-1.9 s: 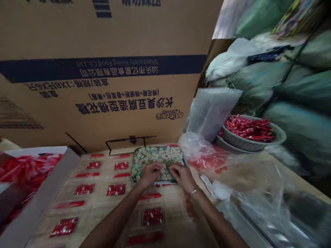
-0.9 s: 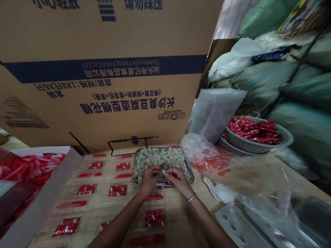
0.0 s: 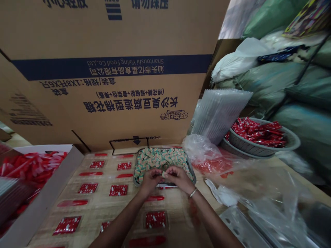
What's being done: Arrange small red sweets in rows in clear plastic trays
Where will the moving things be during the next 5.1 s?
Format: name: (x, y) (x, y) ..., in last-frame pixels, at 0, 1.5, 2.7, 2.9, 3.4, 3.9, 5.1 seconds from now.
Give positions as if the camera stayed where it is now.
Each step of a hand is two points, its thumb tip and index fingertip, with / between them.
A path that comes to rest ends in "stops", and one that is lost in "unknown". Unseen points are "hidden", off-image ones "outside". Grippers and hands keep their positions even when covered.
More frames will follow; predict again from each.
small stack of green-and-beige sachets: (164, 174) (161, 183) hidden hidden (138, 226) stops
left hand: (165, 177)/(163, 174) (161, 187)/(158, 180) (133, 223)/(137, 224) (132, 222)/(136, 223) (152, 179)/(154, 179) (152, 182)/(155, 182) (160, 175)/(158, 174)
right hand: (166, 174)/(166, 176) (162, 184)/(164, 187) (143, 221)/(138, 219) (159, 185)/(156, 187) (162, 181)/(158, 180) (161, 181)/(160, 182) (161, 173)/(161, 176)

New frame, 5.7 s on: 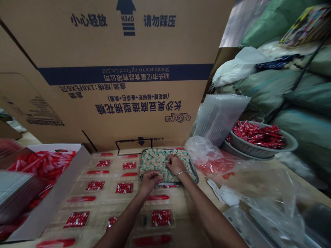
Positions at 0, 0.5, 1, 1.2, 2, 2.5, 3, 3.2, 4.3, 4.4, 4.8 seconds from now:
small stack of green-and-beige sachets: (159, 177) (161, 177) (159, 178) (159, 177) (169, 171) (168, 178) outside outside outside hidden hidden
left hand: (164, 176)/(160, 174) (164, 177)/(161, 176) (163, 177)/(159, 175) (163, 177)/(159, 175) (172, 171)/(169, 170) (170, 178)/(168, 175) outside outside (143, 175)/(148, 172) (145, 175)/(150, 173) (166, 170)/(166, 167)
right hand: (169, 162)/(169, 161) (163, 177)/(161, 176) (168, 174)/(165, 174) (166, 175)/(165, 174) (174, 170)/(171, 168) (169, 175)/(170, 175) outside outside (158, 172)/(153, 168) (153, 173)/(150, 167) (174, 166)/(171, 162)

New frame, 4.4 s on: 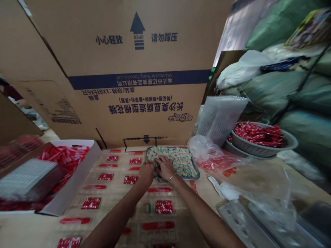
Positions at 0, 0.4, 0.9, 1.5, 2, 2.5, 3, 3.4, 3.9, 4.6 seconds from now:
small stack of green-and-beige sachets: hidden (167, 161) (166, 168) (168, 165) (163, 166) (165, 164) (164, 167) (161, 168) stops
left hand: (149, 169)/(154, 168) (169, 165)/(169, 163) (170, 171)/(167, 170) (170, 164)/(167, 164) (167, 166)/(163, 165) (166, 165)/(164, 164) (167, 169)/(165, 167) (165, 169)/(162, 167) (166, 168)/(163, 166) (164, 171)/(163, 168)
right hand: (157, 168)/(154, 162) (176, 162)/(174, 159) (177, 168)/(175, 171) (170, 163)/(168, 163) (167, 161)/(167, 162) (166, 161)/(166, 162) (166, 168)/(163, 169) (167, 165)/(165, 165) (166, 170)/(166, 173) (173, 168)/(171, 168)

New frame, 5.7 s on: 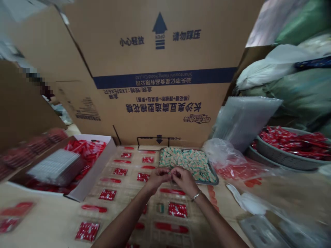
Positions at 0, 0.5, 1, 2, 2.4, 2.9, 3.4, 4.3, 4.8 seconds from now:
small stack of green-and-beige sachets: (170, 173) (135, 174) (137, 161) hidden hidden (139, 159) stops
left hand: (173, 177)/(171, 174) (137, 176)/(135, 171) (133, 170)/(137, 166) (140, 169)/(140, 163) (162, 166)/(162, 170) (176, 168)/(176, 169) (178, 172)/(175, 168) (179, 169)/(176, 167) (178, 169)/(174, 166)
right hand: (172, 175)/(171, 176) (138, 176)/(134, 176) (138, 159)/(137, 161) (188, 168)/(185, 167) (184, 163)/(180, 162) (187, 164)/(183, 162) (180, 167)/(177, 168) stops

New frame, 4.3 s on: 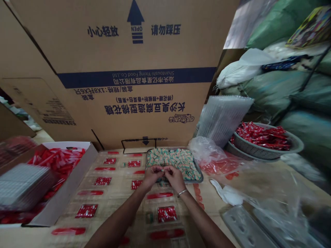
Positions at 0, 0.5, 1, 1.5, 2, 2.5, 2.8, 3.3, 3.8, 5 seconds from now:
small stack of green-and-beige sachets: (163, 169) (162, 170) (164, 170) (161, 168) (162, 169) (137, 200) (125, 189) hidden hidden (128, 186)
left hand: (166, 172)/(163, 170) (165, 173)/(161, 169) (166, 173)/(163, 169) (162, 170)/(159, 168) (164, 171)/(161, 168) (141, 203)/(138, 192) (120, 210)/(123, 194) (125, 202)/(127, 194) (128, 194)/(130, 189) (168, 167)/(167, 170)
right hand: (165, 170)/(162, 170) (166, 169)/(163, 170) (166, 171)/(164, 171) (164, 165)/(162, 166) (163, 167)/(163, 170) (142, 201)/(138, 201) (128, 186)/(126, 186) (128, 186)/(124, 183) (180, 168)/(177, 170) (171, 169)/(170, 169)

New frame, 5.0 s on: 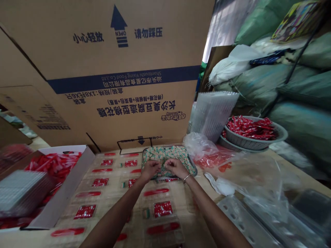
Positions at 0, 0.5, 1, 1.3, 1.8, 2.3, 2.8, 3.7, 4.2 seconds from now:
small stack of green-and-beige sachets: (161, 164) (157, 167) (155, 168) (156, 167) (156, 169) (157, 168) (156, 169) (158, 169) (137, 214)
left hand: (162, 164)/(162, 167) (160, 167)/(158, 165) (160, 169)/(157, 167) (160, 170)/(157, 167) (161, 169)/(157, 168) (160, 170)/(157, 168) (160, 171)/(157, 168) (160, 170)/(158, 169) (139, 216)/(136, 199)
right hand: (166, 165)/(165, 166) (163, 162)/(161, 164) (165, 166)/(161, 165) (160, 168)/(158, 169) (170, 162)/(169, 164) (160, 169)/(158, 170) (161, 163)/(158, 162) (156, 169)/(160, 168) (138, 215)/(139, 212)

